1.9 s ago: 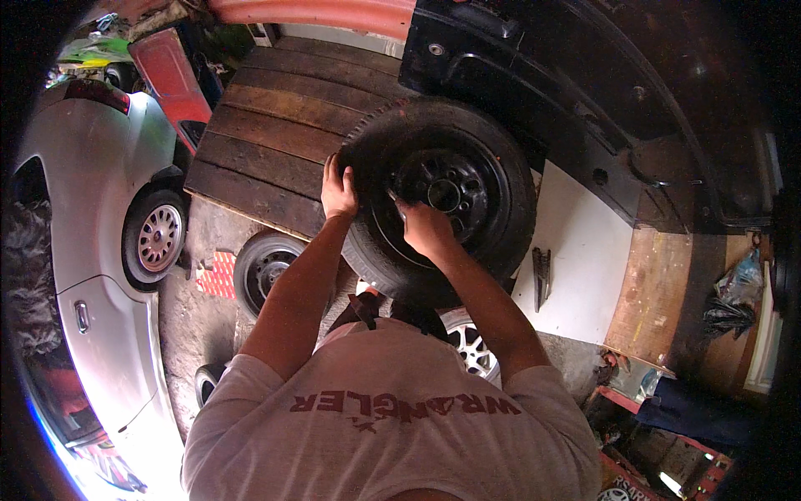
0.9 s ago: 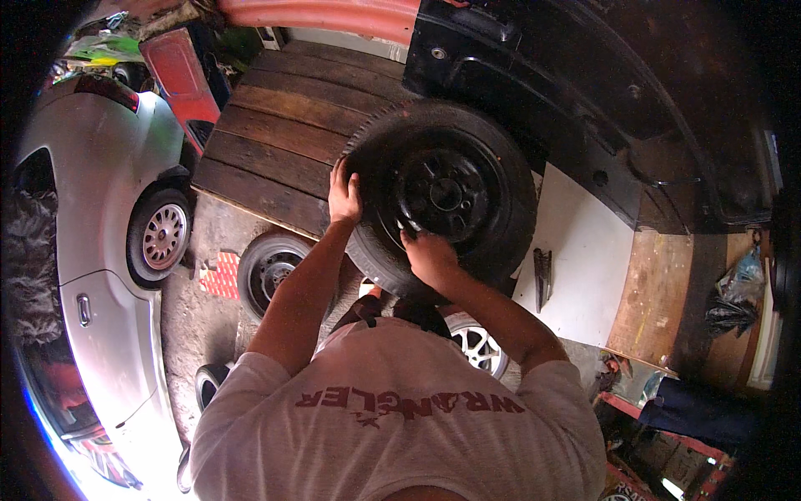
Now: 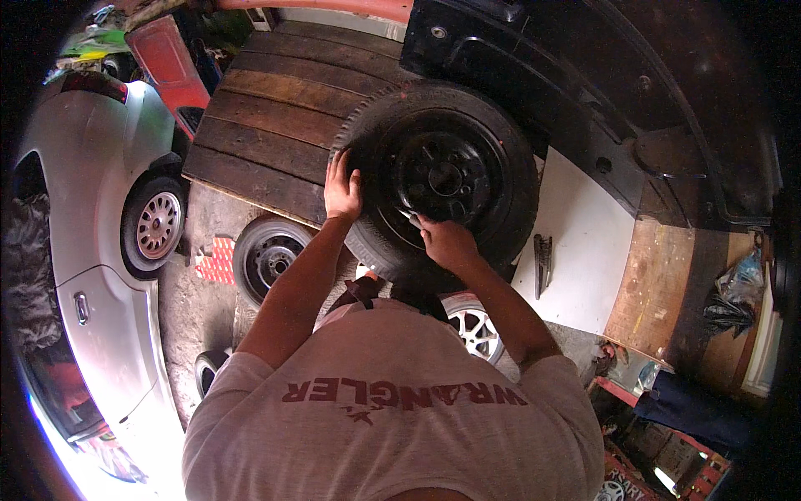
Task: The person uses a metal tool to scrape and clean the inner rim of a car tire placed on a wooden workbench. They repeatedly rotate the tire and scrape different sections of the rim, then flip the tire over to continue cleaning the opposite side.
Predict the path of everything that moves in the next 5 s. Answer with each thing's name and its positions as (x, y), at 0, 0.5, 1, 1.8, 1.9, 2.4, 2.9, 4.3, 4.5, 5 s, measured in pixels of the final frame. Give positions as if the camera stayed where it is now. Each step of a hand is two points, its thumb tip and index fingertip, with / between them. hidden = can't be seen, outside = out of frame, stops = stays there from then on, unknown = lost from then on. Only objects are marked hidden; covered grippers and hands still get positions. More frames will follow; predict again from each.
small metal wire brush with dark handle: (412, 218) (421, 234) (419, 230) (410, 219) (415, 225) (413, 220) (445, 227) (493, 230) (502, 221) (472, 235)
left hand: (357, 170)/(346, 149) (358, 169)/(348, 149) (358, 169)/(347, 148) (358, 168)/(347, 148) (358, 167)/(348, 148) (359, 166)/(348, 147) (354, 165)/(343, 146) (374, 203)/(357, 182) unknown
right hand: (423, 231)/(422, 215) (427, 242)/(428, 240) (428, 248)/(430, 232) (418, 234)/(418, 215) (419, 236)/(419, 219) (421, 233)/(422, 216) (455, 238)/(452, 223) (505, 240)/(499, 225) (516, 229)/(510, 216) (484, 240)/(480, 232)

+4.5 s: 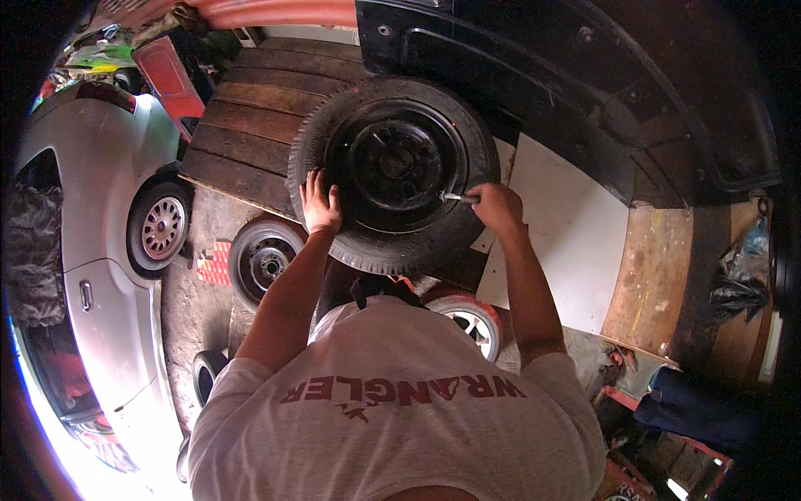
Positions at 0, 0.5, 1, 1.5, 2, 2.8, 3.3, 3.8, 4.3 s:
small metal wire brush with dark handle: (461, 198) (431, 215) (443, 209) (456, 198) (455, 202) (462, 180) (457, 191) (444, 208) (431, 215)
right hand: (476, 205)/(469, 194) (442, 218)/(440, 212) (450, 212)/(450, 201) (460, 207)/(461, 198) (458, 216)/(458, 205) (466, 193)/(468, 182) (463, 206)/(465, 196) (448, 224)/(448, 215) (437, 227)/(435, 215)

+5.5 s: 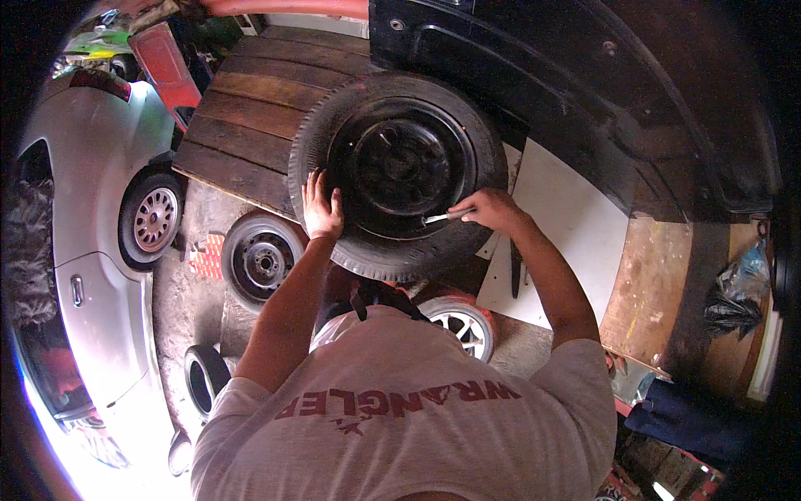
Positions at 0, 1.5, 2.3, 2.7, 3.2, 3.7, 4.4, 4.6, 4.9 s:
small metal wire brush with dark handle: (448, 215) (454, 209) (463, 196) (467, 200) (468, 185) (443, 165) (449, 154) (442, 166) (444, 163)
left hand: (337, 189)/(322, 169) (337, 189)/(320, 170) (336, 187)/(320, 169) (335, 189)/(319, 171) (330, 180)/(313, 159) (338, 174)/(324, 151) stops
right hand: (466, 220)/(454, 210) (461, 219)/(463, 209) (468, 210)/(471, 201) (469, 218)/(472, 207) (473, 202)/(480, 186) (447, 173)/(450, 161) (453, 167)/(457, 158) (445, 170)/(450, 162) (447, 174)/(452, 166)

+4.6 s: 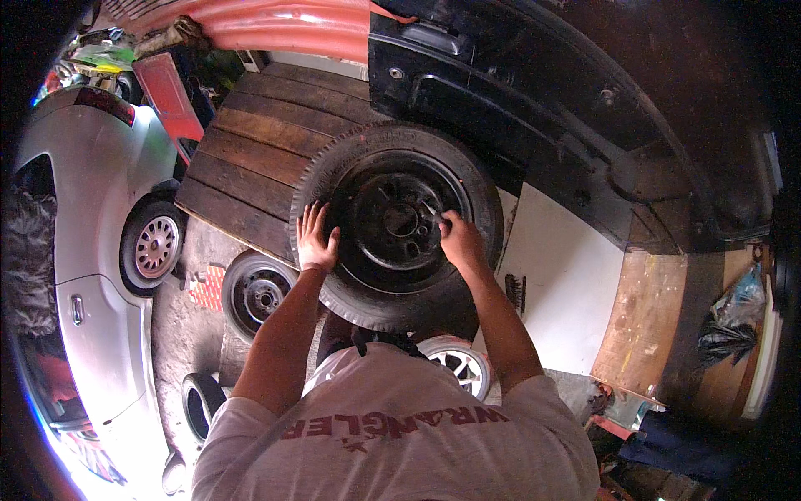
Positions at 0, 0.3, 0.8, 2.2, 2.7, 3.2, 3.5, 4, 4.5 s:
small metal wire brush with dark handle: (438, 218) (440, 216) (434, 214) (394, 231) (399, 256) (391, 232) (397, 232) (396, 232) (391, 244)
right hand: (441, 222)/(446, 213) (444, 226)/(448, 218) (437, 226)/(442, 215) (402, 242)/(403, 227) (405, 263)/(410, 254) (394, 238)/(399, 229) (400, 239)/(404, 229) (400, 241)/(403, 232) (398, 253)/(402, 244)

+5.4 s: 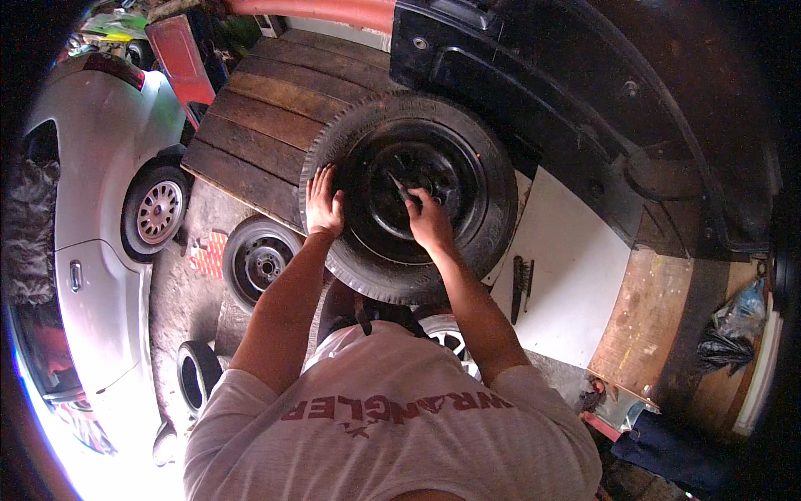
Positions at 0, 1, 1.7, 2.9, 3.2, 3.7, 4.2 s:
small metal wire brush with dark handle: (404, 193) (402, 215) (428, 224) (433, 222) (448, 214) (439, 212) (458, 213)
right hand: (408, 201)/(413, 192) (404, 222)/(406, 208) (433, 231)/(434, 221) (441, 235)/(439, 221) (460, 227)/(457, 213) (441, 239)/(442, 220) (459, 231)/(460, 214)

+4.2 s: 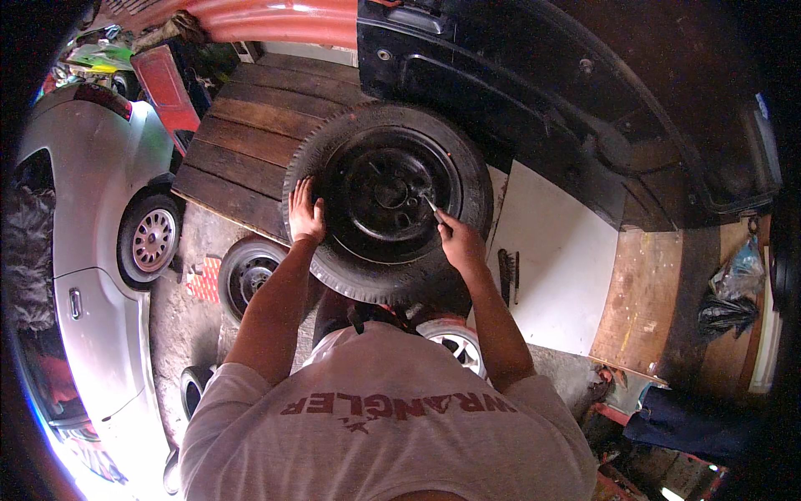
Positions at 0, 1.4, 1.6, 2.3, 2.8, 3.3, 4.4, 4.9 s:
small metal wire brush with dark handle: (436, 212) (421, 227) (420, 223) (424, 221) (426, 228) (425, 230) (428, 216) (424, 219)
right hand: (438, 229)/(438, 213) (426, 246)/(426, 230) (424, 241)/(425, 225) (436, 234)/(433, 219) (431, 241)/(431, 228) (430, 248)/(430, 232) (433, 229)/(435, 214) (425, 236)/(428, 221)

